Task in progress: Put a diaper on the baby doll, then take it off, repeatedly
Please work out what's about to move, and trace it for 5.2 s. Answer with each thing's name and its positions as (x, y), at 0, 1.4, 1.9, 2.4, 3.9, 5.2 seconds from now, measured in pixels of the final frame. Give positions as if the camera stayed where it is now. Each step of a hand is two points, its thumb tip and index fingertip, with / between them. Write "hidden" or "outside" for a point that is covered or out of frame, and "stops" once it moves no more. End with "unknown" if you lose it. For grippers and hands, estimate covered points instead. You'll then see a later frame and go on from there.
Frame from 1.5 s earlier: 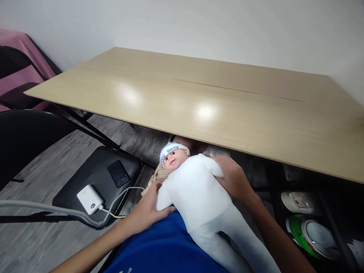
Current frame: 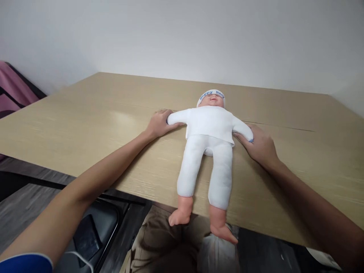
baby doll in white outfit: (210, 135) (208, 123) stops
white diaper with orange print: (217, 256) (217, 256) (220, 242) outside (211, 269) (207, 210)
left hand: (183, 124)/(174, 118) outside (206, 234)/(198, 229) (224, 263)/(217, 242) outside/(200, 264) (200, 158)/(220, 152)

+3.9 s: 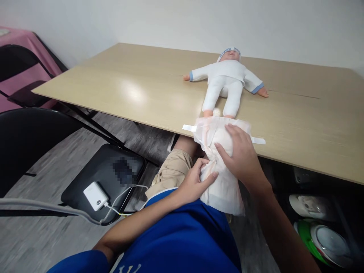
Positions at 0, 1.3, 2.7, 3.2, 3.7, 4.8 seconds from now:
baby doll in white outfit: (226, 77) (226, 77) (248, 56) (244, 47) (232, 65) (224, 77)
white diaper with orange print: (221, 163) (219, 141) (217, 151) (214, 112) (216, 106) (216, 106)
left hand: (218, 173)/(213, 165) (215, 115)/(233, 109) (250, 64)/(250, 57) (250, 48)/(251, 35) (235, 83)/(245, 76) (189, 103)/(206, 105)
right hand: (218, 144)/(224, 126) (209, 145)/(211, 127) (211, 123)/(211, 110) (210, 89)/(213, 83) (238, 96)/(249, 73) (244, 106)/(231, 107)

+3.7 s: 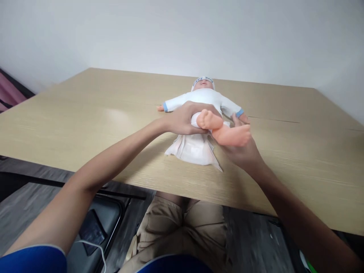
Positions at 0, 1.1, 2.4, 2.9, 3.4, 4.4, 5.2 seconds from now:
baby doll in white outfit: (205, 106) (200, 113) stops
white diaper with orange print: (195, 146) (195, 146) (202, 128) (203, 112) (203, 122) (202, 128) (200, 126)
left hand: (210, 131)/(220, 122) (164, 142)/(183, 144) (182, 117)/(184, 114) (191, 95)/(189, 95) (190, 102)/(191, 101) (223, 125)/(221, 109) (219, 122)/(223, 103)
right hand: (217, 138)/(225, 111) (225, 145)/(212, 144) (221, 128)/(225, 136) (216, 98)/(215, 104) (224, 113)/(227, 114) (230, 120)/(237, 130) (217, 123)/(211, 110)

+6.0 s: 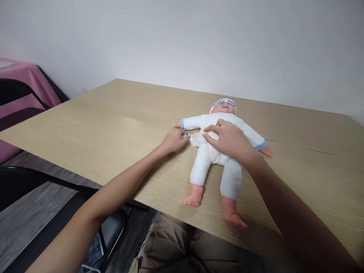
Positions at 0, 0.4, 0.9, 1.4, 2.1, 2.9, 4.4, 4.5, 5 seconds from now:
left hand: (190, 137)/(183, 139) (209, 123)/(201, 131) (211, 125)/(206, 127) (208, 127)/(206, 126) (218, 162)/(205, 159) (214, 160)/(208, 159) (213, 149)/(211, 149) (210, 151)/(209, 149) (200, 127)/(196, 118)
right hand: (204, 133)/(205, 132) (205, 134)/(206, 120) (215, 127)/(209, 119) (228, 133)/(221, 124) (221, 163)/(227, 168) (220, 165)/(227, 162) (229, 163)/(228, 160) (234, 172)/(232, 160) (246, 139)/(253, 133)

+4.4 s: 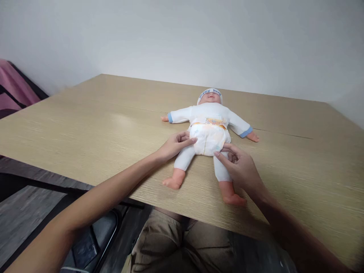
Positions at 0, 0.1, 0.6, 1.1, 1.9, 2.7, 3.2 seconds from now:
baby doll in white outfit: (209, 127) (209, 127) (209, 129) (265, 193) outside outside outside
white diaper with orange print: (209, 138) (208, 138) (208, 138) (285, 220) outside outside outside
left hand: (199, 138)/(198, 139) (196, 141)/(196, 139) (188, 119)/(184, 110) (195, 182)/(182, 169) outside outside outside
right hand: (215, 151)/(216, 149) (221, 159)/(219, 149) (233, 128)/(240, 122) unknown

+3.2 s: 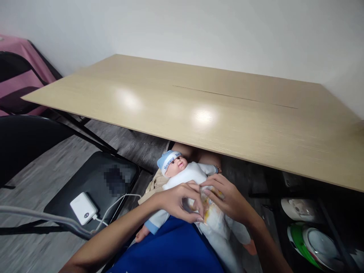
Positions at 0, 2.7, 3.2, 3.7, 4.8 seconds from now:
baby doll in white outfit: (198, 197) (191, 199) (191, 197) (190, 197) (189, 210)
white diaper with orange print: (214, 214) (212, 170) (214, 172) (215, 174) (213, 159)
left hand: (204, 223)/(201, 218) (222, 227)/(222, 207) (222, 227)/(223, 207) (221, 226)/(223, 206) (156, 213)/(151, 192)
right hand: (207, 190)/(203, 188) (220, 170)/(225, 174) unknown

